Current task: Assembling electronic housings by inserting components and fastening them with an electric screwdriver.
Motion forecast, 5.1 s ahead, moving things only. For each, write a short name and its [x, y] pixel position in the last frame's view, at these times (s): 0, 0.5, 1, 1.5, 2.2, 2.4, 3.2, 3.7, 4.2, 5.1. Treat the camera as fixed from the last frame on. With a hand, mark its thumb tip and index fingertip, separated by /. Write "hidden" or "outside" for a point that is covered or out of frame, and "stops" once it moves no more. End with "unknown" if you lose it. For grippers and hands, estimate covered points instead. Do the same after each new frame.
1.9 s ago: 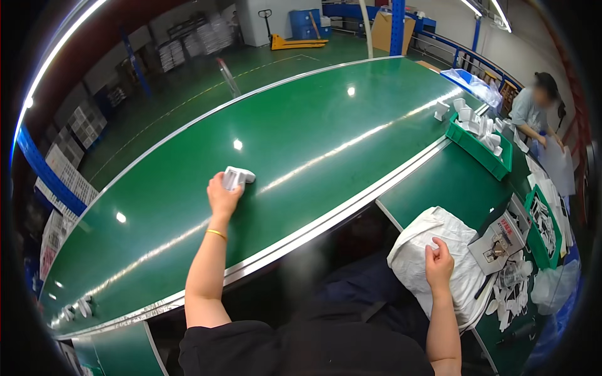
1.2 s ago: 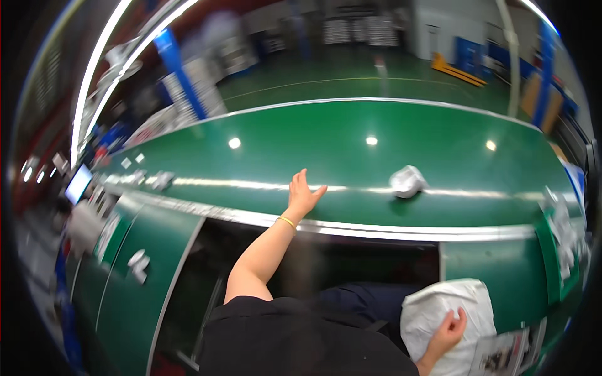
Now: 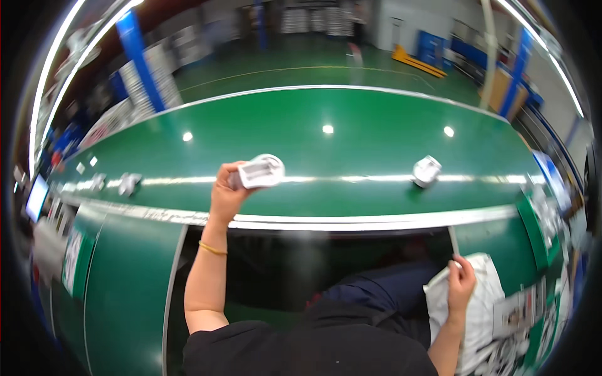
white plastic housing: [426, 171] [426, 171] [426, 171] [426, 171] [427, 157] [433, 159] [504, 319] [490, 319] [481, 309] [482, 318]
white plastic housing: [258, 173] [473, 262] [465, 239] [305, 161] hidden hidden [444, 202] stops
white battery cover: hidden hidden hidden hidden hidden outside outside [483, 338] [493, 322] [480, 321]
left hand: [258, 185]/[247, 167] [438, 274]/[441, 248] [431, 250]/[433, 227] [302, 167]/[289, 152] [432, 162]/[425, 149] [435, 156]/[423, 143] [490, 326]/[514, 304] [483, 322]/[506, 306] [463, 323]/[496, 306] [457, 334]/[500, 314]
right hand: [451, 264]/[453, 257] [441, 283]/[470, 258] [443, 279]/[467, 258] [455, 296]/[466, 284] [487, 361]/[497, 355] outside unknown

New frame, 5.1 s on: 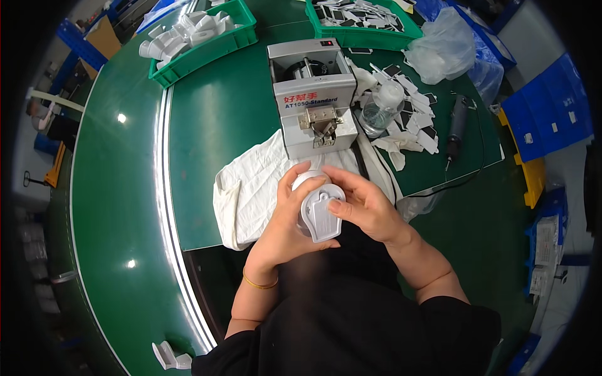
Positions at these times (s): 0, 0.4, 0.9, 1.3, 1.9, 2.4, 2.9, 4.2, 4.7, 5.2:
white plastic housing: [318, 204] [327, 187] [324, 198] [321, 198] [331, 209] [328, 211] [327, 211] [328, 213] [331, 224] [331, 212]
dark gray electric screwdriver: [456, 128] [456, 128] [456, 128] [457, 134] [383, 42] [320, 33] [368, 140] [369, 158] [358, 172] [453, 135]
white battery cover: [324, 217] [328, 209] [323, 206] [324, 206] [337, 219] [337, 220] [338, 222] [341, 221] [339, 225] [334, 212]
left hand: [337, 248]/[319, 172] [323, 205]/[302, 161] [340, 232]/[299, 161] [339, 234]/[298, 167] [344, 240]/[348, 206] [347, 237]/[347, 206] [346, 236]/[346, 206] [348, 237]/[345, 207] [345, 238]/[343, 207] [323, 238]/[350, 218]
right hand: [332, 207]/[328, 164] [331, 202]/[334, 159] [429, 123]/[440, 109] [456, 124]/[451, 126] [361, 90]/[374, 38] [305, 79]/[321, 22] [336, 180]/[362, 116] [321, 190]/[338, 145] [309, 199]/[313, 152] [450, 110]/[438, 85]

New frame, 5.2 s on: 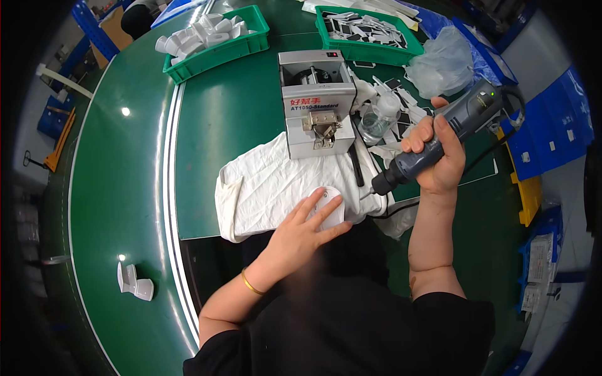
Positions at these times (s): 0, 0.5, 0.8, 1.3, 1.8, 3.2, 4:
white plastic housing: [328, 207] [136, 160] [142, 167] [153, 113] stops
white plastic housing: [134, 282] [134, 282] [134, 282] [134, 282] [134, 282] [134, 282] [133, 222]
dark gray electric screwdriver: [440, 137] [430, 137] [428, 129] [415, 126] [380, 135] [377, 133] [454, 150]
left hand: [319, 237]/[345, 219] [146, 170]/[137, 178] [151, 180]/[134, 179] [338, 220]/[330, 199] [331, 234]/[333, 219] [305, 223]/[351, 233] [123, 210]/[120, 206]
right hand: [442, 119]/[433, 97] [424, 119]/[415, 108] [397, 118]/[392, 108] [363, 123]/[361, 113] [339, 142]/[340, 130] [348, 139]/[335, 110] [451, 130]/[454, 131]

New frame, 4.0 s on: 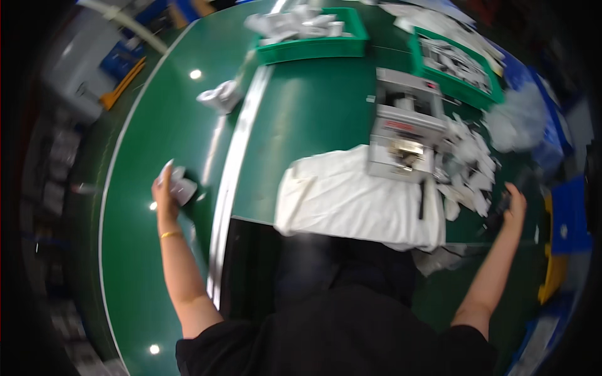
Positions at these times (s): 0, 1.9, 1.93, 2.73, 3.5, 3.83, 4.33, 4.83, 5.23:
white plastic housing: [180, 185] [366, 229] [365, 231] [376, 237] [380, 229] [382, 224] [381, 234] [379, 231] [378, 236]
dark gray electric screwdriver: [504, 205] [491, 175] [491, 175] [491, 175] [491, 175] [491, 175] [491, 175] [490, 170] [503, 154]
white battery cover: hidden [462, 177] [460, 175] [426, 224] [381, 242] [378, 245] [383, 238] [380, 236] [379, 242]
left hand: [172, 172]/[169, 166] [363, 239]/[354, 216] [360, 238]/[357, 216] [374, 258]/[374, 206] [375, 256]/[375, 202] [374, 243]/[371, 191] [386, 265]/[384, 200] [379, 259]/[388, 218] [377, 259]/[393, 233]
right hand: [506, 183]/[508, 184] [467, 175]/[468, 167] [467, 175]/[468, 167] [434, 220]/[438, 203] [391, 231]/[390, 194] [383, 240]/[393, 195] [409, 218]/[414, 185] [487, 170]/[490, 168] [505, 160]/[504, 122]

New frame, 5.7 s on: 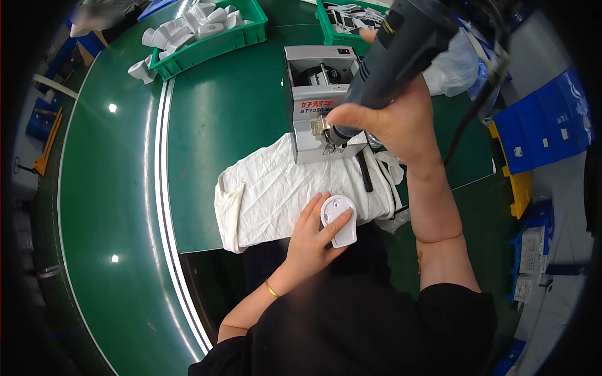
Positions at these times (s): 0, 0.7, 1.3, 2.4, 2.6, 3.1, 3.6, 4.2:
white plastic housing: [339, 219] [338, 221] [335, 221] [333, 220] [334, 222] [343, 219] [273, 214] [124, 204]
dark gray electric screwdriver: [390, 66] [386, 71] [432, 192] [413, 177] [410, 174] [451, 135] [428, 128] hidden
left hand: [343, 242]/[350, 213] [346, 241]/[350, 212] [342, 243]/[350, 211] [344, 242]/[351, 211] [343, 242]/[350, 211] [327, 246]/[356, 236] [254, 220]/[247, 200] [144, 210]/[127, 215]
right hand: [339, 109]/[358, 50] [339, 99]/[343, 47] [364, 209]/[388, 152] [346, 195]/[366, 155] [346, 194]/[362, 151] [441, 118]/[446, 117] [424, 113]/[425, 109] [411, 139]/[408, 126]

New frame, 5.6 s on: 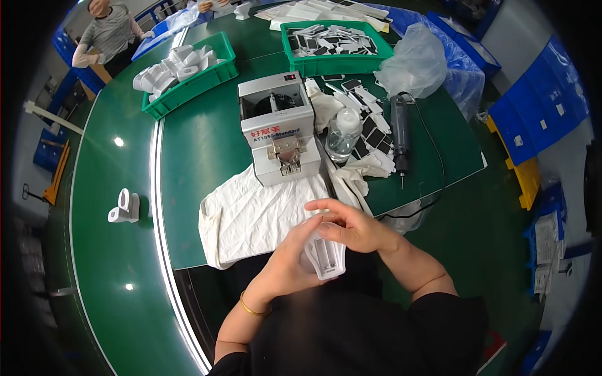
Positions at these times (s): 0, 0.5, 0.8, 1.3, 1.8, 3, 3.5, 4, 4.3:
white plastic housing: [324, 252] [303, 235] [295, 238] [296, 238] [296, 247] [295, 236] [298, 236] stops
dark gray electric screwdriver: [402, 134] [402, 134] [402, 134] [402, 134] [402, 134] [396, 130] [374, 108] [290, 88] [275, 84]
white battery cover: hidden [376, 138] [334, 191] [297, 243] [300, 256] [298, 239] [308, 237] stops
left hand: [327, 276]/[315, 213] [311, 256]/[290, 209] [303, 259]/[274, 210] [303, 259]/[267, 207] [302, 270]/[268, 219] [311, 255]/[285, 215] [318, 254]/[307, 222] [313, 256]/[306, 226] [314, 257]/[309, 229]
right hand: [325, 228]/[317, 197] [376, 142]/[375, 130] [342, 188]/[336, 175] [301, 233]/[291, 220] [302, 250]/[295, 221] [392, 129]/[400, 128] [387, 118]/[382, 70] [282, 130]/[291, 76] [265, 104]/[273, 63]

